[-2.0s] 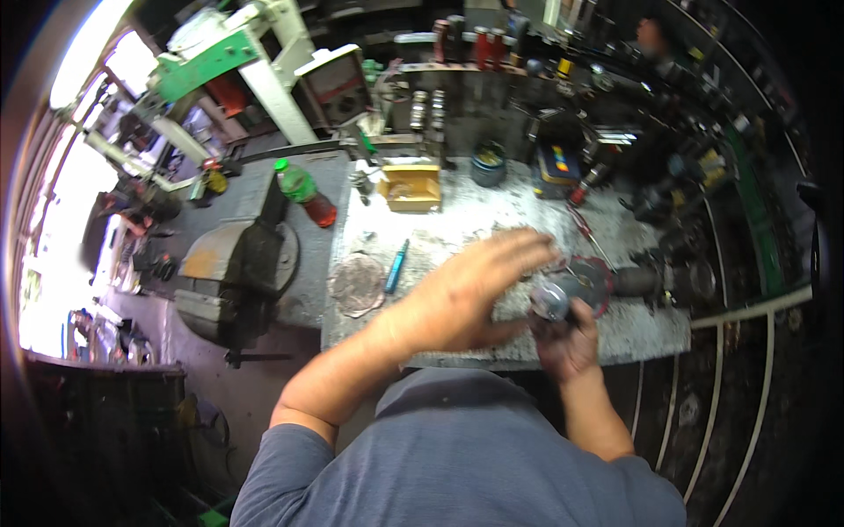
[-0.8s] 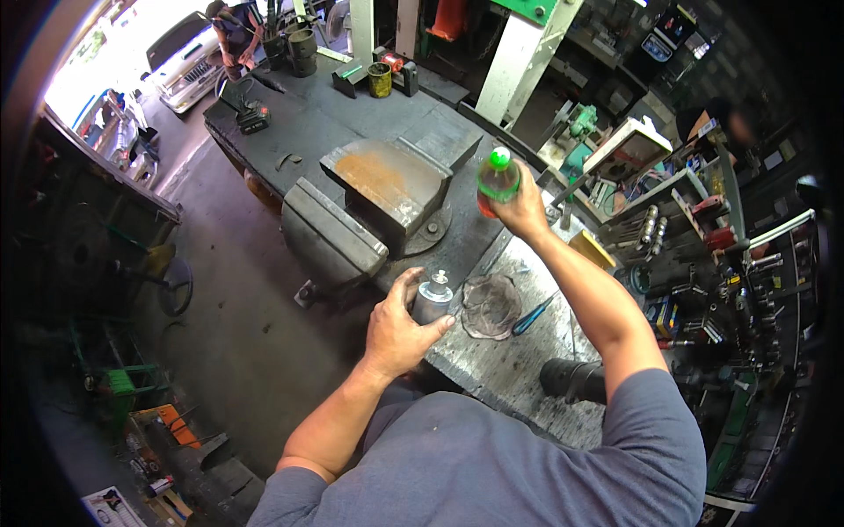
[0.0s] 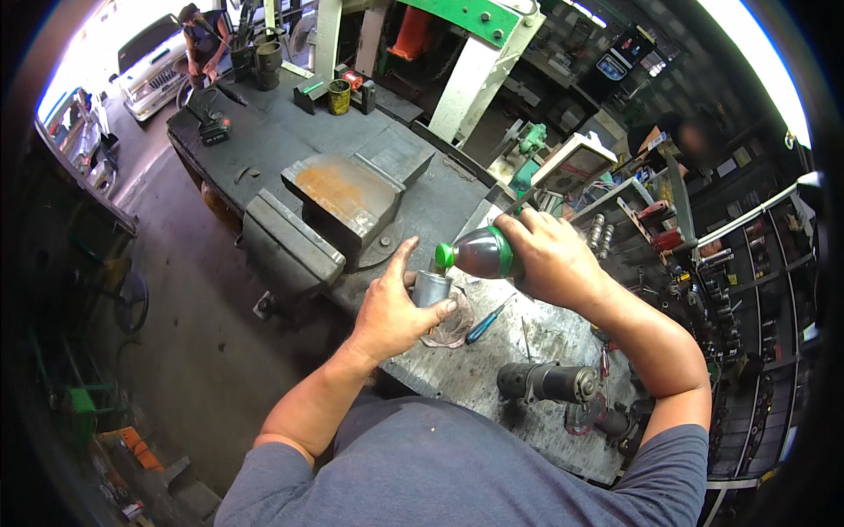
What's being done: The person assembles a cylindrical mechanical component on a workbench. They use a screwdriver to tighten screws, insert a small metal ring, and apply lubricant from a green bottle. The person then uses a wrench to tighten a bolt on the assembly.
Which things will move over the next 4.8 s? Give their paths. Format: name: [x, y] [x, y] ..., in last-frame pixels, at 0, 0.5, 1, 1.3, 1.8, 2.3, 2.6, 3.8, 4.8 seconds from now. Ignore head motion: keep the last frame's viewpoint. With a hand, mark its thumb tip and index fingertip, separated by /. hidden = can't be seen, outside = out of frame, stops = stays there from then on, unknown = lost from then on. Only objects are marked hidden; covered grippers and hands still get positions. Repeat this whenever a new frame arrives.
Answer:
green plastic bottle of red oil: [481, 253] [436, 206] [438, 220] stops
small silver cylindrical solenoid: [430, 290] [402, 288] [426, 297] [576, 293] [615, 393] [565, 399] [577, 399] [567, 393] [570, 389]
left hand: [452, 311]/[411, 243] [422, 312]/[385, 240] [444, 320]/[424, 254] [586, 335]/[581, 249] [612, 407]/[651, 359] [577, 377]/[575, 367] [586, 373]/[581, 365] [584, 362]/[579, 355] [586, 359]/[580, 351]
right hand: [519, 264]/[500, 226] [429, 216]/[451, 185] [448, 253]/[465, 216] [606, 291]/[563, 295] [629, 397]/[625, 383] [572, 395]/[574, 392] [566, 395]/[594, 391] [551, 401]/[578, 378] [556, 395]/[585, 376]

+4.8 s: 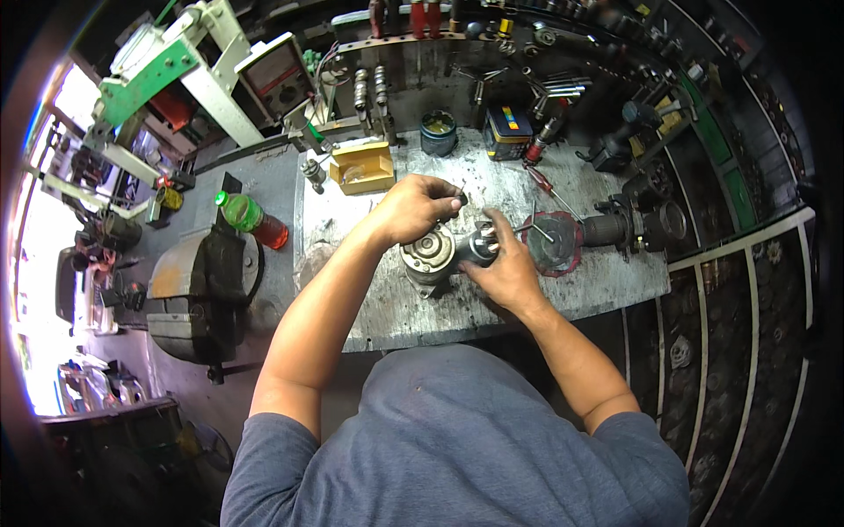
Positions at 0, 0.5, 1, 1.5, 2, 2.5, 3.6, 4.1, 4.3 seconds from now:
small silver cylindrical solenoid: [479, 246] [500, 240] [482, 246] [467, 255] [458, 251] [456, 258] [446, 245] [451, 251] [450, 251]
grey metal starter motor body: [429, 256] [430, 258] [432, 254] [455, 268] [436, 254] [432, 251] [427, 272] [435, 277] [434, 277]
left hand: [458, 205]/[455, 200] [472, 196]/[470, 187] [468, 194]/[465, 187] [467, 273]/[471, 229] [456, 270]/[462, 241] [453, 269]/[457, 246] [446, 260]/[449, 240] [449, 265]/[446, 245] [445, 270]/[446, 245]
right hand: [465, 264]/[485, 219] [489, 260]/[500, 225] [470, 265]/[476, 225] [465, 275]/[462, 237] [475, 250]/[464, 235] [444, 193]/[443, 191] [440, 273]/[431, 261] stops

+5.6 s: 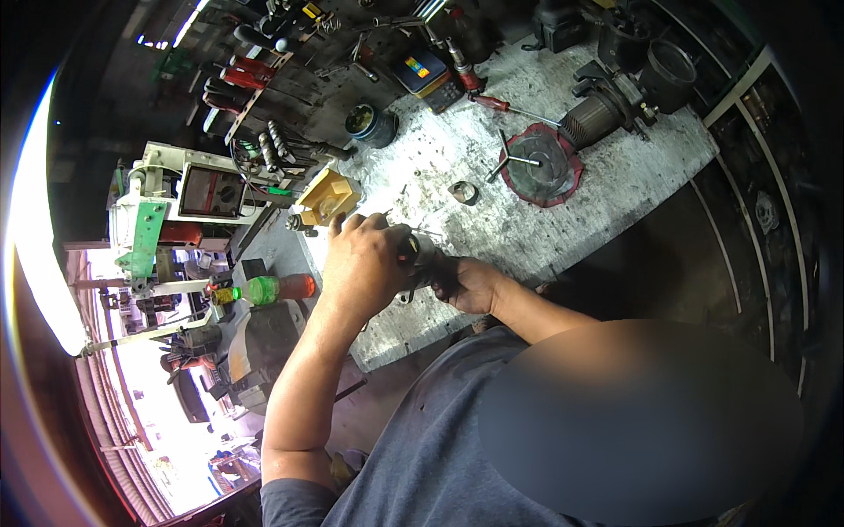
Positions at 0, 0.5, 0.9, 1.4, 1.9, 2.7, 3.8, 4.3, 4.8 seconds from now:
grey metal starter motor body: [422, 271] [422, 271] [421, 261] [401, 248] [407, 251] [401, 253] [431, 264] [402, 265] [398, 251]
left hand: [410, 268]/[402, 243] [408, 264]/[401, 242] [408, 265]/[405, 237] [409, 277]/[406, 242] [405, 284]/[402, 246] [406, 283]/[402, 247] [407, 268]/[404, 252] [429, 253]/[422, 251] [438, 240]/[432, 235]
right hand: [432, 260]/[416, 256] [432, 258]/[416, 257] [439, 252]/[435, 259] [401, 205]/[399, 205] [421, 250]/[417, 254] [417, 247]/[414, 254] [424, 242]/[415, 261] [442, 228]/[429, 248] [435, 219]/[418, 236]

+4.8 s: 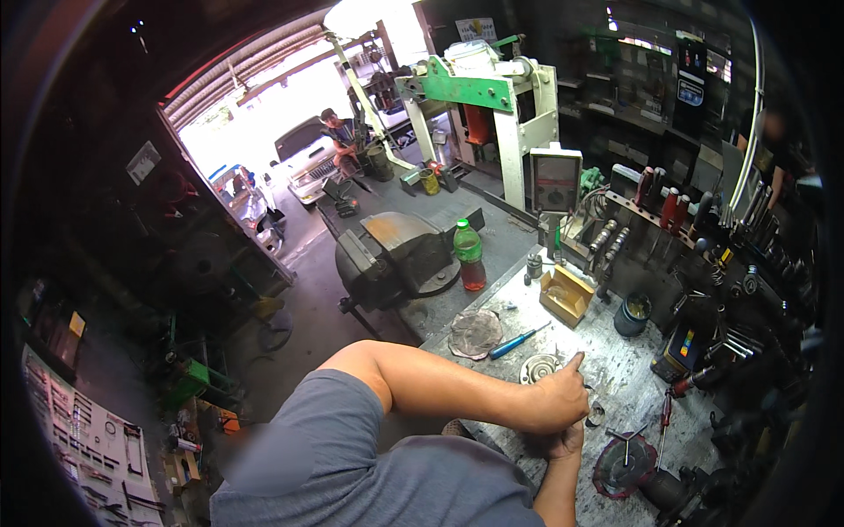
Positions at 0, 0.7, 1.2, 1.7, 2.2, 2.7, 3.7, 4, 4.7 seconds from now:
small silver cylindrical solenoid: hidden hidden hidden hidden [545, 397] [536, 381] [535, 387] [535, 388] hidden
grey metal starter motor body: [541, 377] [534, 372] [518, 370] [521, 366] [515, 362] [523, 380] [554, 414] stops
left hand: [562, 414]/[564, 406] [559, 411]/[557, 403] [553, 409]/[559, 399] [550, 417]/[577, 396] [510, 385]/[530, 331] [509, 384]/[532, 347] [534, 419]/[549, 374] [534, 419]/[548, 376] [541, 412]/[564, 382]
right hand: [572, 399]/[552, 385] [560, 399]/[545, 385] [558, 399]/[548, 398] [565, 395]/[552, 391] [526, 405]/[559, 386] [532, 402]/[563, 384] [709, 254]/[715, 249] [709, 247]/[712, 253] [659, 373]/[662, 356]

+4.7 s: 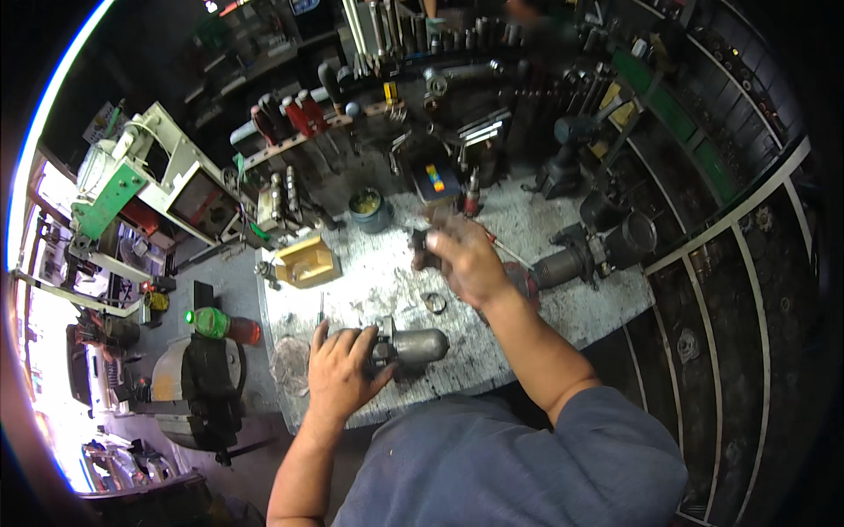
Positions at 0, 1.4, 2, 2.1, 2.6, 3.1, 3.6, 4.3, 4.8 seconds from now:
slim metal screwdriver bit socket: [425, 242] [407, 338] [402, 330] [404, 330] [402, 331] [391, 329] [396, 324] [402, 347] [406, 349]
left hand: [391, 364]/[372, 330] [380, 379]/[362, 332] [386, 377]/[364, 330] [385, 378]/[363, 330] [386, 377]/[363, 333] [386, 375]/[363, 330] [384, 361]/[360, 328] stops
right hand: [426, 238]/[414, 223] [421, 340]/[416, 329] [408, 337]/[416, 327] [407, 331]/[418, 324] [404, 334]/[414, 328] [402, 332]/[410, 332] [402, 327]/[407, 320] [414, 350]/[407, 336] [409, 353]/[409, 334]

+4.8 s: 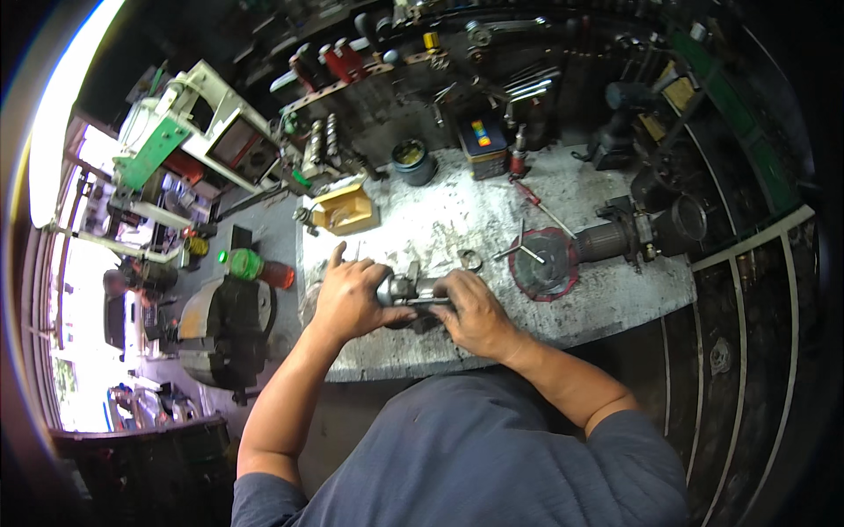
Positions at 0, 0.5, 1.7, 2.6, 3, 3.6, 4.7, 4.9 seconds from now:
Y-shaped socket wrench: [520, 246] [520, 246] [520, 246] [520, 246] [519, 243] [518, 238] [502, 313] [496, 311]
slim metal screwdriver bit socket: [430, 302] [430, 301] [432, 303] [490, 200] [388, 228] hidden [444, 312] [441, 313]
left hand: [412, 315]/[385, 277] [412, 315]/[385, 277] [417, 320]/[414, 275] [422, 320]/[422, 306] [419, 325]/[423, 314] [415, 318]/[420, 307] [410, 320]/[407, 296] [401, 327]/[383, 289]
right hand: [433, 307]/[435, 286] [424, 311]/[430, 292] [434, 312]/[438, 288] [483, 205]/[486, 199] [396, 237]/[394, 231] [521, 252]/[519, 246] [486, 327]/[474, 305] [482, 324]/[478, 310]

